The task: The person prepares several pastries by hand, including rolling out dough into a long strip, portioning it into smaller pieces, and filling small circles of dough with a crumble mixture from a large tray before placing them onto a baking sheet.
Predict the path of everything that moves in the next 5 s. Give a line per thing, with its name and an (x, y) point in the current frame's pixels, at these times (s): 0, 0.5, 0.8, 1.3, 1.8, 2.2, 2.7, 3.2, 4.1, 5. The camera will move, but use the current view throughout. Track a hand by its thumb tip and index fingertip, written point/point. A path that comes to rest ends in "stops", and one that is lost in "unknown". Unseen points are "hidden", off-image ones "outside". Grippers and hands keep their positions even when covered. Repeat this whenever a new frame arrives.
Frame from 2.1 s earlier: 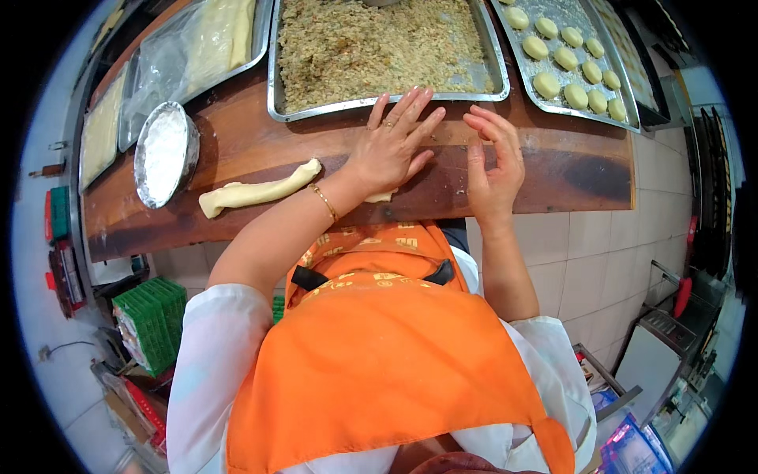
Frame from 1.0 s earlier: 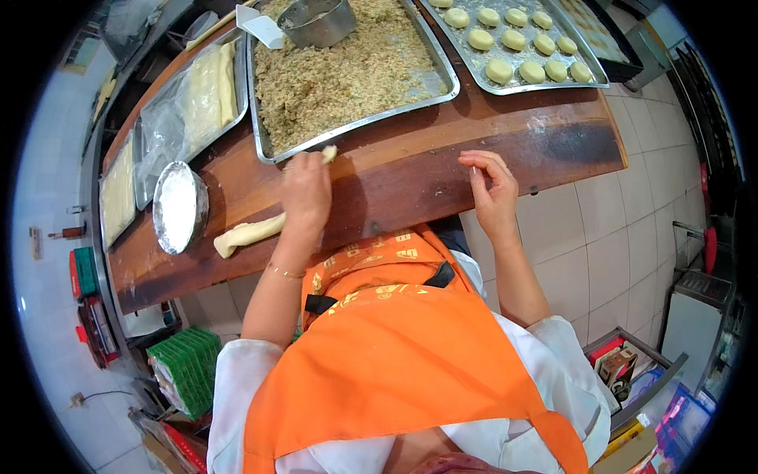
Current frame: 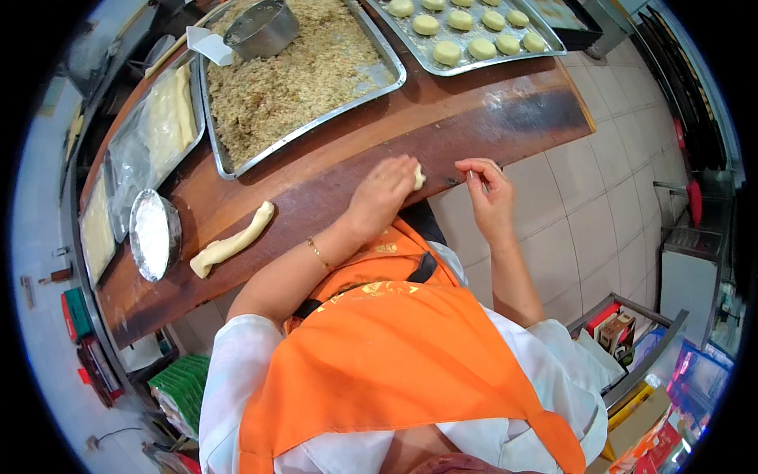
round filled dough pastry: (416, 177) (334, 163) (316, 176) (312, 185) (314, 183) (321, 184) (315, 185) (306, 184) (285, 118) (289, 78)
left hand: (402, 183)/(414, 164) (321, 158)/(326, 141) (305, 166)/(313, 155) (304, 180)/(312, 168) (307, 177)/(313, 163) (315, 180)/(321, 165) (309, 180)/(315, 166) (300, 178)/(304, 164) (268, 112)/(284, 102) (294, 73)/(301, 70)
right hand: (471, 172)/(463, 168) (394, 120)/(388, 109) (334, 100)/(324, 53) (335, 83)/(333, 73) (327, 38)/(325, 47) (325, 40)/(324, 59) (335, 29)/(326, 51) (332, 30)/(327, 54) (328, 27)/(321, 41) (301, 85)/(296, 68)

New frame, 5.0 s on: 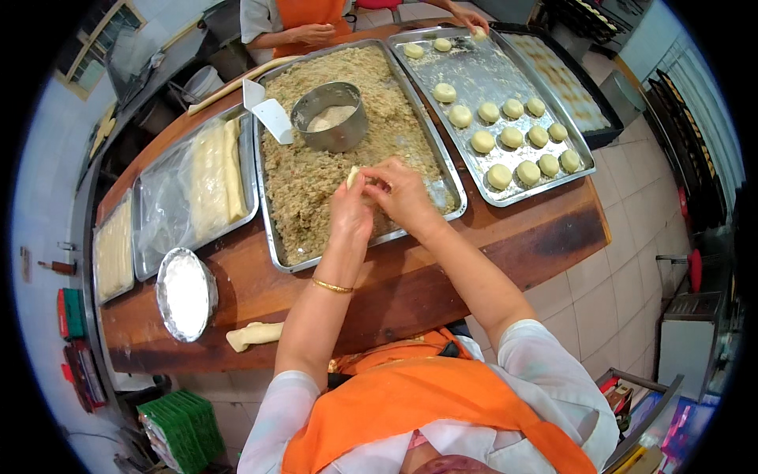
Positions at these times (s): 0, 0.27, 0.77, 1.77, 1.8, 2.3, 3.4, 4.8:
round filled dough pastry: (354, 179) (356, 176) (353, 162) (345, 180) (352, 178) (357, 188) (354, 206) (344, 245)
left hand: (358, 172)/(363, 169) (357, 173)/(361, 166) (324, 150)/(349, 140) (331, 163)/(341, 160) (334, 163)/(344, 159) (331, 172)/(343, 169) (334, 176)/(341, 180) (316, 224)/(342, 213)
right hand: (367, 191)/(365, 173) (368, 191)/(365, 170) (362, 170)/(362, 159) (358, 164)/(350, 147) (357, 166)/(346, 149) (352, 195)/(342, 168) (354, 186)/(345, 156) (343, 261)/(319, 227)

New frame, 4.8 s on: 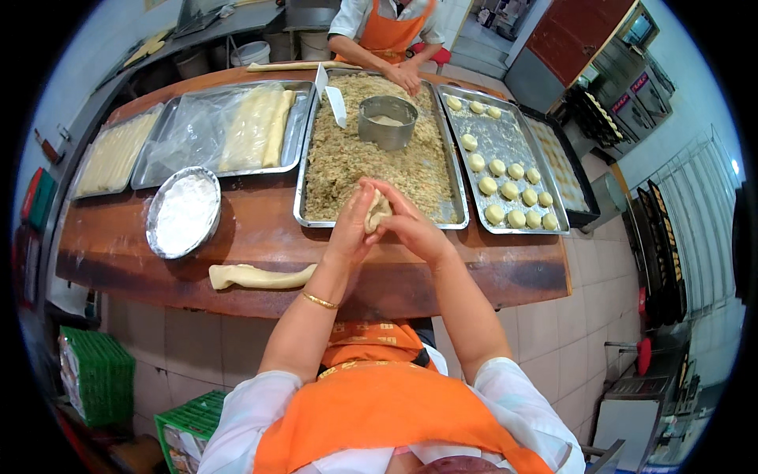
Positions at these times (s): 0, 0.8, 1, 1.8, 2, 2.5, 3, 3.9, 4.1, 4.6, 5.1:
round filled dough pastry: (378, 211) (385, 226) (388, 231) (407, 232) (410, 230) (410, 237) (409, 240) (406, 232) (411, 236) (406, 238) (396, 234)
left hand: (361, 186)/(382, 188) (363, 206)/(390, 200) (365, 207)/(388, 203) (389, 208)/(410, 213) (377, 214)/(409, 224) (393, 232)/(401, 218) (390, 236)/(401, 209) (410, 236)/(403, 207) (403, 239)/(410, 220) (395, 232)/(398, 220) (396, 238)/(398, 218)
right hand: (379, 218)/(364, 188) (356, 235)/(353, 196) (364, 237)/(361, 203) (400, 220)/(368, 219) (423, 208)/(379, 205) (419, 216)/(371, 207) (425, 221)/(368, 217) (430, 206)/(374, 204) (445, 216)/(379, 202) (432, 207)/(370, 217) (425, 201)/(369, 217)

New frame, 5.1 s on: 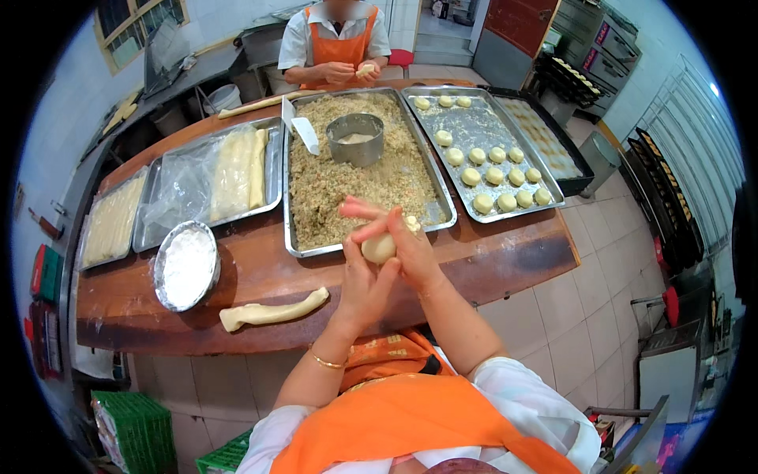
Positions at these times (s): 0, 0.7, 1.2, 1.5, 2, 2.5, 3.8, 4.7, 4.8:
round filled dough pastry: (380, 245) (368, 245) (357, 243) (352, 250) (357, 260) (354, 255) (379, 295) (371, 292) (370, 289)
small dough scrap: hidden (390, 228) (384, 231) (381, 240) (374, 252) (377, 253) (407, 278) stops
left hand: (379, 250)/(382, 230) (352, 234)/(369, 229) (338, 228)/(364, 228) (331, 229)/(357, 232) (342, 234)/(363, 248) (329, 232)/(363, 245) (377, 267)/(383, 260) (394, 260)/(391, 241) (377, 252)/(381, 243)
right hand: (401, 209)/(351, 234) (370, 228)/(382, 223) (377, 236)/(379, 227) (375, 247)/(374, 238) (374, 255)/(368, 249) (376, 258)/(374, 252) (435, 270)/(434, 254) (454, 279)/(451, 269) (459, 280)/(456, 271)

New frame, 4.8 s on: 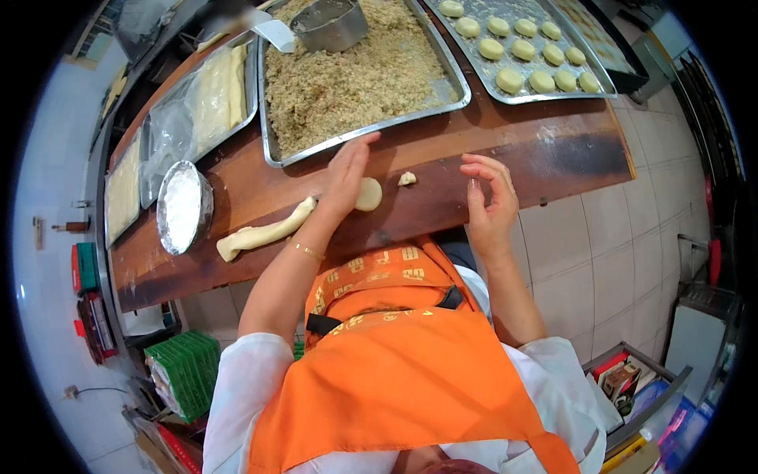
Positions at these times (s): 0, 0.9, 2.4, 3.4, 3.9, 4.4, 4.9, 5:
round filled dough pastry: (366, 194) (437, 92) (484, 12) stops
torn dough portion: hidden hidden hidden (223, 240) (265, 217) (313, 219) (247, 239) (244, 242)
left hand: (369, 149)/(376, 137) (365, 157)/(368, 130) (300, 243)/(289, 222) (308, 217)/(303, 209) (339, 207)/(330, 191) (376, 206)/(373, 193) (250, 228)/(247, 215) (243, 240)/(232, 222)
right hand: (474, 181)/(467, 169) (429, 106)/(440, 69) (318, 217)/(307, 194) (330, 205)/(322, 209) (371, 204)/(350, 183) (423, 181)/(414, 170) (355, 201)/(338, 190) (317, 212)/(301, 199)

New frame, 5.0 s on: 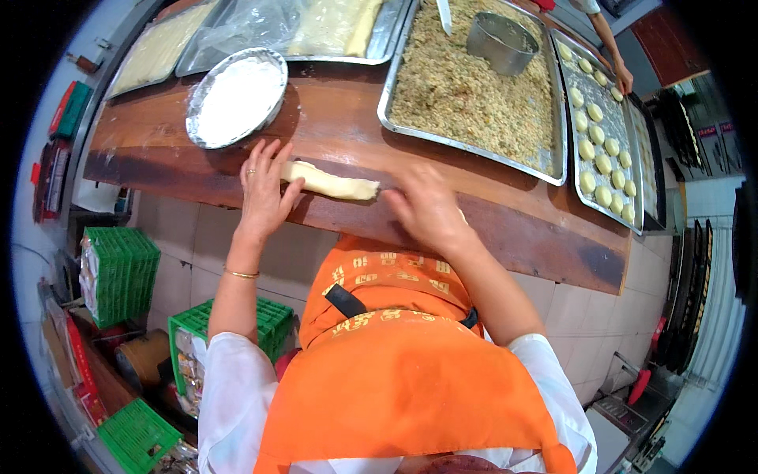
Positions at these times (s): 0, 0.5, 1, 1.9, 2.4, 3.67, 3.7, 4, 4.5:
long dough strip: (317, 181) (352, 191) (353, 179) (320, 175) (336, 173) (347, 189) (347, 189) (347, 188) (340, 189)
torn dough portion: (440, 212) (407, 215) (407, 215) (407, 215) (407, 215) (469, 232) (469, 232) (465, 217) (465, 217)
left hand: (288, 174)/(290, 148) (314, 208)/(321, 174) (353, 188)/(345, 150) (232, 151)/(242, 151) (268, 174)/(264, 160) (490, 218)/(507, 189) (492, 216)/(509, 190) (412, 196)/(423, 170) (392, 204)/(401, 190)
right hand: (397, 193)/(390, 172) (416, 203)/(400, 177) (342, 198)/(339, 181) (389, 183)/(396, 177) (404, 175)/(409, 172) (534, 224)/(533, 224) (534, 219)/(533, 218) (509, 229)/(509, 228) (403, 207)/(406, 177)

